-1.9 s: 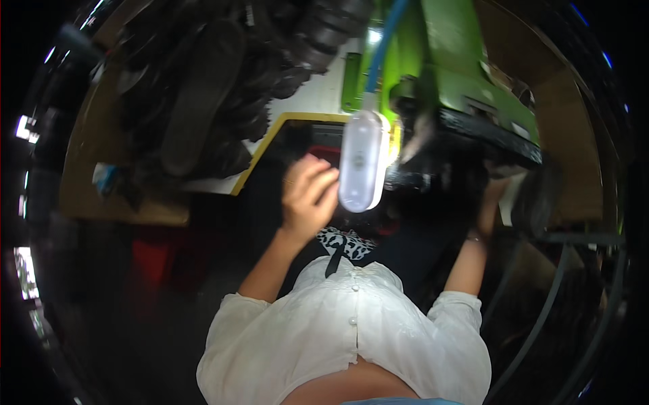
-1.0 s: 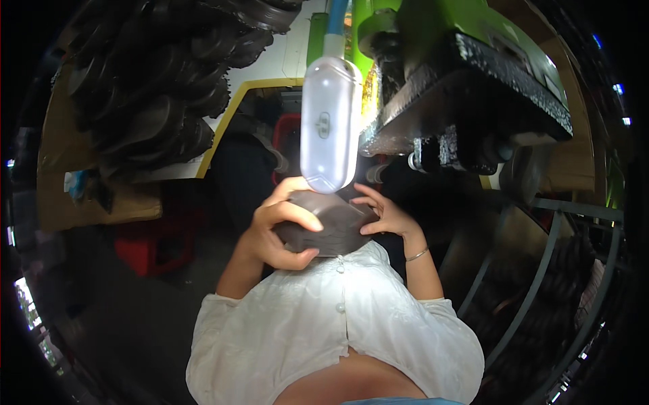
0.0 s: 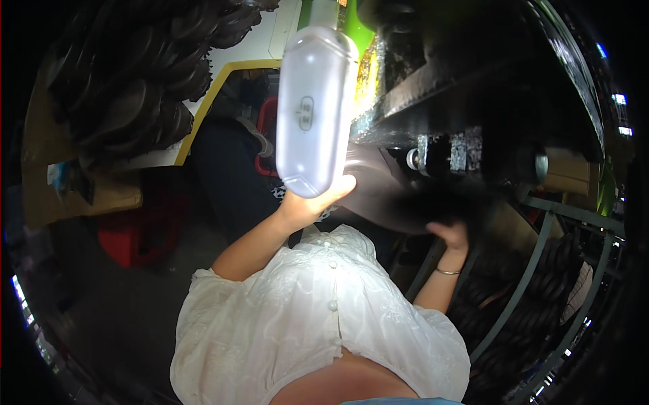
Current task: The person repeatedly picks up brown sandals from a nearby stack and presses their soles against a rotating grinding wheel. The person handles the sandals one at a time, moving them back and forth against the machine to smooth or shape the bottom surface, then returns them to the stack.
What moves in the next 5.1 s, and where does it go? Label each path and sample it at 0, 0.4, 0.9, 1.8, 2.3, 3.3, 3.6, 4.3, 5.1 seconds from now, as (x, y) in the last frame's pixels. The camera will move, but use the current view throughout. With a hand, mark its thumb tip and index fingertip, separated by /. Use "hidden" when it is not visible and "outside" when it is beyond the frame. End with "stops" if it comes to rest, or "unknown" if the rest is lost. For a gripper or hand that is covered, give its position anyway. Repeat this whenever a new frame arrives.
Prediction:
brown sandal sole: (385, 197) (397, 176) (348, 173) (325, 187) (355, 188) (390, 193) (386, 189) (389, 184) (348, 175)
left hand: (343, 184)/(346, 164) (331, 182)/(330, 165) (270, 180)/(269, 158) (298, 218)/(294, 203) (362, 168)/(360, 157) (345, 179)/(341, 166) (358, 170)/(354, 157) (325, 184)/(323, 173) (267, 193)/(266, 176)
right hand: (430, 225)/(434, 207) (494, 178)/(495, 156) (446, 176)/(437, 147) (343, 169)/(344, 141) (396, 169)/(399, 128) (434, 222)/(437, 200) (402, 224)/(400, 205) (473, 195)/(476, 170) (440, 167)/(436, 130)

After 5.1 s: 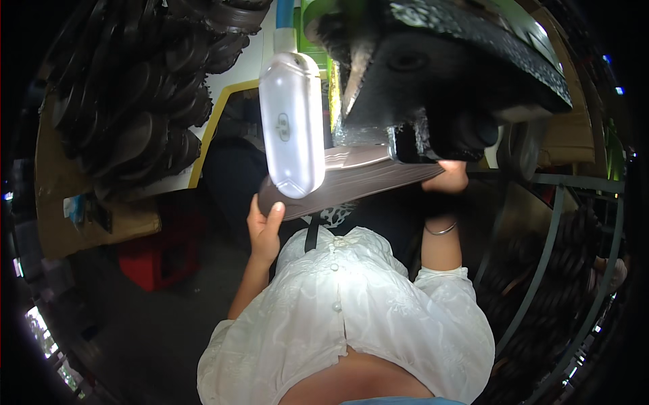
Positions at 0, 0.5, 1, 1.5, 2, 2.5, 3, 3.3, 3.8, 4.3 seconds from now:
brown sandal sole: (350, 177) (309, 185) (368, 173) (401, 194) (427, 176) (413, 169) (502, 116) hidden hidden hidden
brown sandal sole: hidden hidden hidden hidden hidden hidden hidden hidden (139, 89) (173, 102)
left hand: (278, 204)/(276, 189) (239, 210)/(238, 194) (330, 194)/(327, 186) (333, 182)/(334, 185) (356, 189)/(350, 172) (342, 173)/(338, 161) (285, 162)/(285, 154) (137, 102)/(115, 100) (167, 144)/(154, 143) (235, 187)/(196, 151)
right hand: (438, 157)/(430, 121) (359, 177)/(360, 134) (400, 171)/(410, 138) (416, 210)/(439, 181) (505, 194)/(495, 169) (502, 161)/(487, 143) (516, 123)/(519, 116) (473, 107)/(486, 101) (397, 150)/(396, 141) (228, 156)/(228, 110)

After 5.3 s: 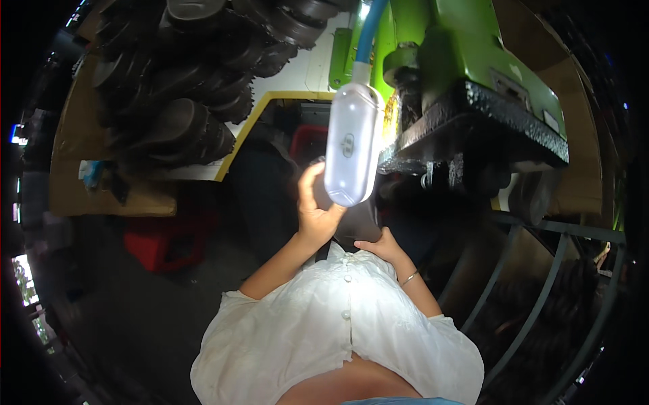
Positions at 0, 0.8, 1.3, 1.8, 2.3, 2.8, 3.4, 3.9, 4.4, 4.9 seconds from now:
brown sandal sole: (355, 215) (381, 215) (423, 208) (387, 201) (342, 209) (353, 208) (394, 226) (421, 202) (391, 201) (329, 194)
left hand: (351, 199)/(322, 165) (383, 200)/(385, 186) (381, 208)/(375, 203) (318, 199)/(322, 186) (263, 221)/(268, 197) (335, 242)/(334, 222) (370, 189)/(371, 179) (345, 195)/(347, 179) (304, 198)/(309, 195) (236, 191)/(241, 176)
right hand: (358, 246)/(358, 232) (351, 252)/(350, 236) (504, 229)/(502, 201) (469, 218)/(464, 190) (426, 203)/(414, 170) (376, 191)/(378, 156) (434, 263)/(427, 243) (499, 199)/(499, 179) (484, 183)/(475, 145) (395, 197)/(398, 162)

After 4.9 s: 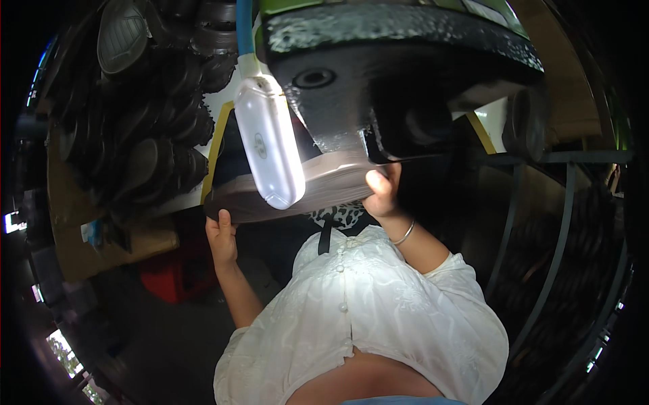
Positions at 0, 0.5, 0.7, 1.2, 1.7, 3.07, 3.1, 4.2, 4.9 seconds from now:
brown sandal sole: (307, 188) (348, 195) (356, 190) (448, 140) (484, 96) hidden hidden hidden hidden
brown sandal sole: (124, 32) (124, 32) (124, 32) (124, 32) (124, 32) (374, 191) (373, 191) (362, 177) (300, 205)
left hand: (221, 211)/(222, 194) (335, 234)/(336, 217) (371, 233)/(370, 213) (403, 218)/(401, 188) (249, 133)/(243, 125) (387, 179)/(376, 159) (386, 177)/(377, 160) (295, 192)/(291, 170) (232, 237)/(231, 212)
right hand: (371, 174)/(366, 135) (348, 183)/(346, 132) (340, 187)/(339, 140) (405, 187)/(461, 151) (486, 107)/(498, 101) (362, 231)/(356, 208) (364, 232)/(358, 209) (464, 148)/(460, 125) (368, 174)/(355, 151)

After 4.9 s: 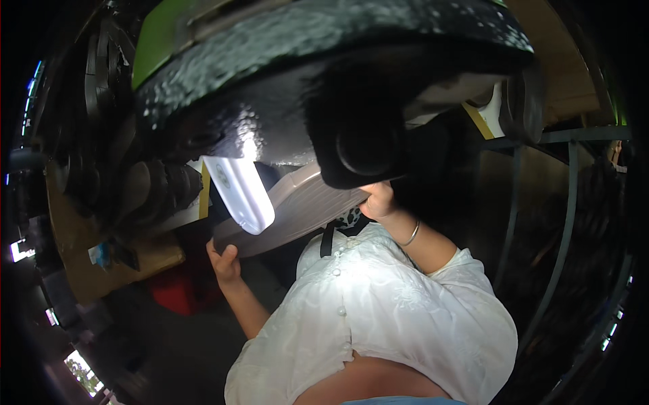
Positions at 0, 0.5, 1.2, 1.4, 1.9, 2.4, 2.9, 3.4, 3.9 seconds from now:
brown sandal sole: (296, 211) (349, 193) (387, 186) (396, 170) (376, 173) (314, 199) (316, 193) (338, 188) (388, 170)
left hand: (231, 248)/(230, 224) (361, 211)/(352, 192) (331, 185)/(336, 185) (332, 196)/(332, 177) (305, 208)/(294, 190) (251, 232)/(251, 221) (288, 228)/(283, 213) (364, 211)/(349, 178) (371, 197)/(344, 181)
right hand: (358, 175)/(343, 152) (337, 183)/(314, 137) (466, 182)/(459, 159) (480, 142)/(469, 122) (470, 137)/(456, 99) (398, 157)/(380, 119) (353, 180)/(340, 128) (323, 196)/(337, 115) (462, 147)/(425, 122)

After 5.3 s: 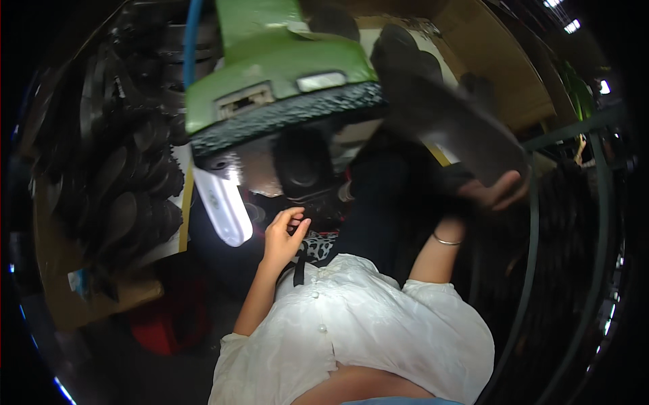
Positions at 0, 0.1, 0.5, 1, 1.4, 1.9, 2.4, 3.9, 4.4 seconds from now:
brown sandal sole: (456, 127) (465, 80) (433, 112) (433, 112) hidden hidden hidden hidden hidden
brown sandal sole: hidden hidden (86, 114) (79, 129) (201, 223) (329, 219) (334, 226) (289, 233) (287, 239)
left hand: (309, 222)/(303, 210) (305, 222)/(301, 213) (166, 156)/(150, 148) (88, 155)/(68, 150) (176, 268)/(151, 254) (328, 230)/(312, 204) (319, 210)/(315, 199) (235, 269)/(234, 254) (254, 279)/(248, 262)
right hand: (508, 167)/(516, 159) (499, 145)/(511, 138) (449, 139)/(454, 134) (411, 146)/(412, 136) (304, 221)/(312, 191) (331, 252)/(325, 234) (341, 265)/(338, 249) (366, 186)/(352, 163) (333, 201)/(322, 181)

